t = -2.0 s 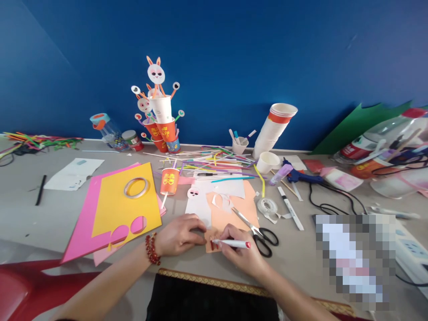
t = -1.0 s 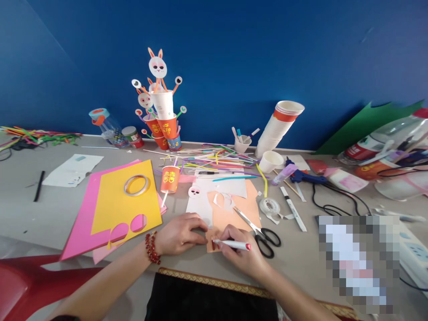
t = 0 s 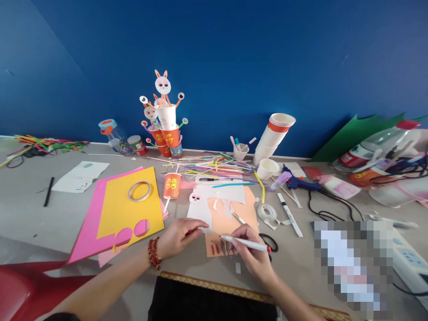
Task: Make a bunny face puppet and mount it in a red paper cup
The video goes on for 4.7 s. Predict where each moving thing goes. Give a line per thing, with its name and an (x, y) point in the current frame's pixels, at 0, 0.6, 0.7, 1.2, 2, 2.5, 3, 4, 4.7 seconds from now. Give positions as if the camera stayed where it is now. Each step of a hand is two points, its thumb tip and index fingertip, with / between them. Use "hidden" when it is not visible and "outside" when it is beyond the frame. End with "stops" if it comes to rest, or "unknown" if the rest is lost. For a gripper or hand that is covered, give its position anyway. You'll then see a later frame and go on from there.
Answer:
white marker with red ends: (247, 243) (257, 254) (257, 254) (254, 240) (254, 254) hidden hidden (226, 172) (226, 172)
red marker cap: hidden (222, 244) (223, 248) (229, 243) hidden hidden hidden (237, 172) (237, 172)
black-handled scissors: (257, 235) (257, 235) (257, 235) (257, 235) (257, 235) (257, 235) (258, 237) (254, 274) (257, 269)
left hand: (201, 230)/(208, 226) (229, 248)/(234, 236) (228, 250)/(235, 238) (237, 256)/(247, 241) (239, 253)/(254, 231) (235, 185)/(233, 192) (231, 198)/(235, 199) (209, 250)/(213, 251) (206, 249)/(209, 254)
right hand: (235, 237)/(235, 243) (236, 245)/(238, 253) (236, 246)/(237, 255) (235, 242)/(235, 245) (231, 251)/(239, 251) (269, 206)/(266, 200) (268, 252)/(266, 245) (263, 276)/(263, 277) (259, 274)/(272, 293)

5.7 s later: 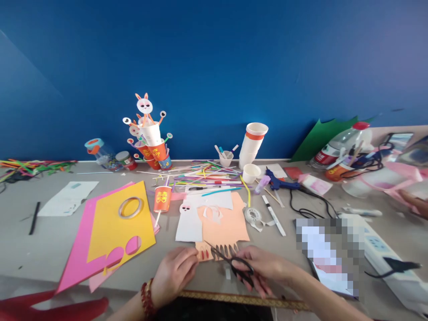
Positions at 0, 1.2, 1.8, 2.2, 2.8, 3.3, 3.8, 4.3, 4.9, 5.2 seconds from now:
black-handled scissors: (229, 260) (226, 260) (226, 259) (231, 259) (224, 251) (223, 245) (221, 244) (227, 249) (235, 206) (237, 204)
peach paper sheet with cutouts: (222, 226) (222, 226) (222, 227) (221, 228) (220, 227) (219, 225) (218, 224) (218, 235) stops
small peach paper piece with red bunny ears: hidden hidden hidden hidden hidden hidden hidden (196, 260) (214, 206) (219, 208)
left hand: (194, 264)/(199, 262) (194, 253)/(194, 256) (200, 261)/(205, 265) (198, 260)/(206, 264) (198, 257)/(206, 262) (196, 259)/(202, 264) (196, 258)/(204, 259) (191, 262)/(197, 267) (213, 210)/(217, 217) (220, 212)/(223, 218)
right hand: (228, 260)/(239, 279) (224, 264)/(237, 276) (229, 260)/(240, 278) (232, 264)/(245, 276) (229, 254)/(235, 262) (227, 247)/(231, 251) (226, 249)/(231, 249) (226, 257)/(233, 253) (224, 215)/(228, 208) (227, 210)/(234, 208)

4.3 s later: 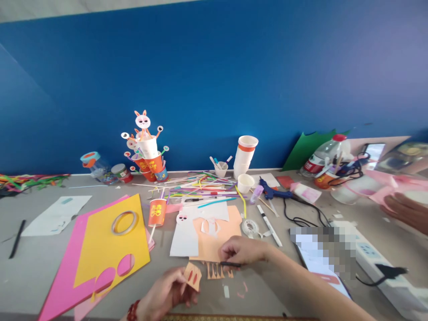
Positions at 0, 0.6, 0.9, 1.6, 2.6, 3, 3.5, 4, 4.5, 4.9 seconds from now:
black-handled scissors: (224, 263) (229, 215) (231, 213) (229, 215) (219, 226) stops
small peach paper piece with red bunny ears: (193, 276) (210, 218) (215, 220) (213, 221) (210, 208) stops
left hand: (187, 279)/(194, 284) (209, 221)/(213, 229) (216, 223)/(219, 229) (218, 224)/(221, 228) (212, 212)/(216, 215) (214, 213)/(216, 218) (213, 214)/(216, 220) stops
right hand: (223, 272)/(230, 267) (219, 226)/(223, 219) (223, 221)/(229, 219) (219, 222)/(228, 220) (216, 234)/(216, 236) (215, 233)/(215, 234) (214, 233)/(212, 229) (214, 233)/(211, 228) (214, 232)/(211, 231) (213, 232)/(213, 232)

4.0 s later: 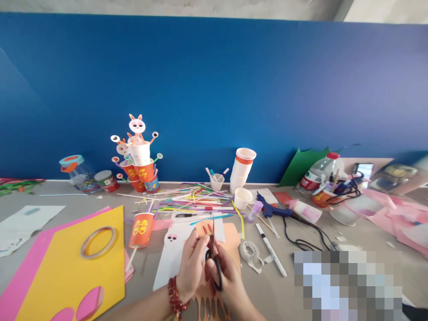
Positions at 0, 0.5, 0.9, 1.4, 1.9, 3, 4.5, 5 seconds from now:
right hand: (208, 258)/(205, 252) (208, 258)/(205, 255) (208, 257)/(206, 257) (209, 256)/(206, 254) (210, 256)/(210, 259) (211, 258)/(213, 264) (214, 259)/(218, 264) (216, 258)/(219, 264)

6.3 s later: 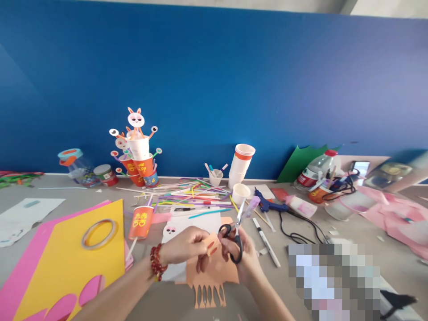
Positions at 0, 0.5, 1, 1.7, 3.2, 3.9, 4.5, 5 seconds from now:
black-handled scissors: (235, 232) (235, 233) (238, 232) (215, 241) stops
small peach paper piece with red bunny ears: (211, 244) (213, 239) (218, 232) (199, 210) (204, 216) stops
left hand: (208, 254)/(212, 261) (210, 231)/(205, 239) (219, 238)/(220, 244) (199, 217)/(203, 220) (205, 223)/(210, 229) stops
right hand: (222, 238)/(225, 236) (221, 242)/(225, 235) (223, 237)/(230, 233) (210, 254)/(217, 255) (210, 255)/(217, 258) stops

